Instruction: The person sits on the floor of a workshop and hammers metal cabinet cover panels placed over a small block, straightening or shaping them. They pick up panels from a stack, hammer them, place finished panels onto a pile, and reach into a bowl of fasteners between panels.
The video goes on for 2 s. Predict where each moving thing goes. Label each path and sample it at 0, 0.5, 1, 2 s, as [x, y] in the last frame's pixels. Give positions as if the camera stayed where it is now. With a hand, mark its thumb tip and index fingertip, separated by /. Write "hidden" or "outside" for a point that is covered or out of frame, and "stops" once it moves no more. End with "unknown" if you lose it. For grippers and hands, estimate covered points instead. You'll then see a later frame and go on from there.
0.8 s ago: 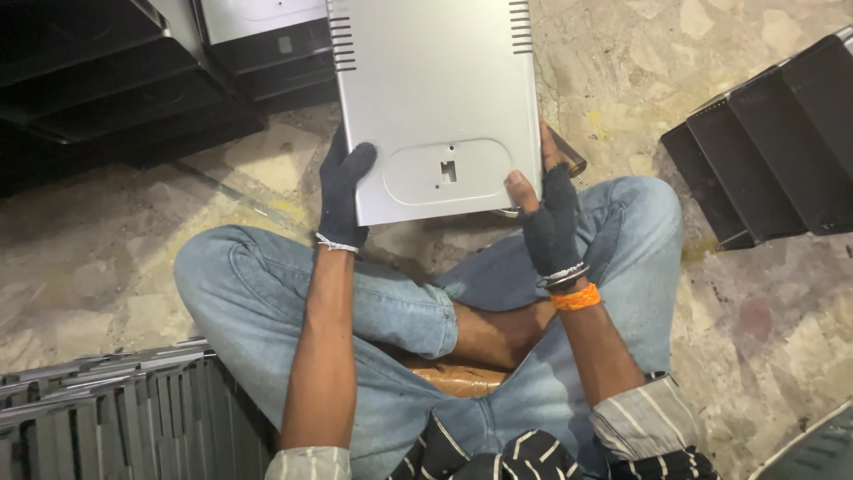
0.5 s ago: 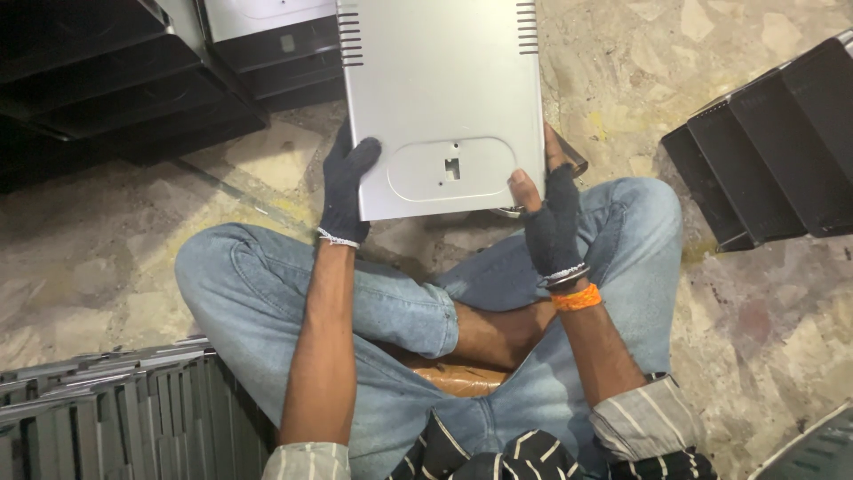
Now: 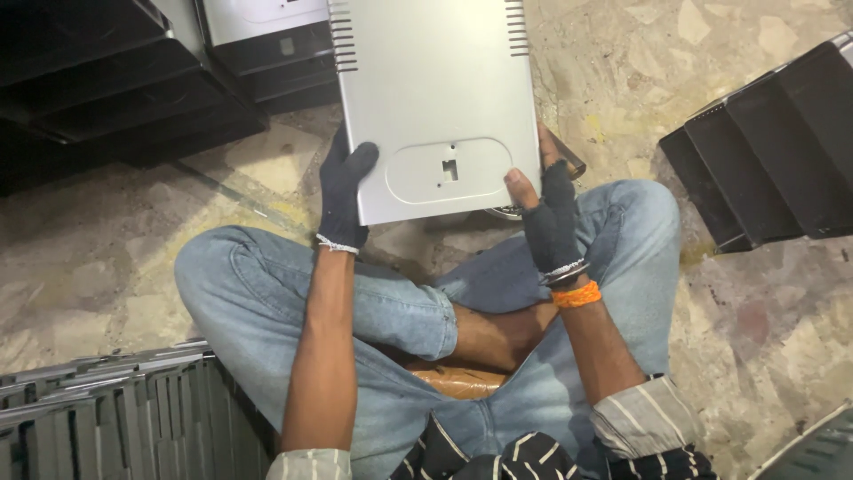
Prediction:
silver metal cover panel: [435, 91] [427, 86] [426, 81] [468, 61]
left hand: [372, 149]/[363, 112] [368, 146]/[355, 107] [366, 149]/[355, 109] [384, 112]/[388, 78]
right hand: [513, 173]/[540, 122] [508, 168]/[523, 124] [507, 168]/[527, 113] [510, 181]/[551, 138]

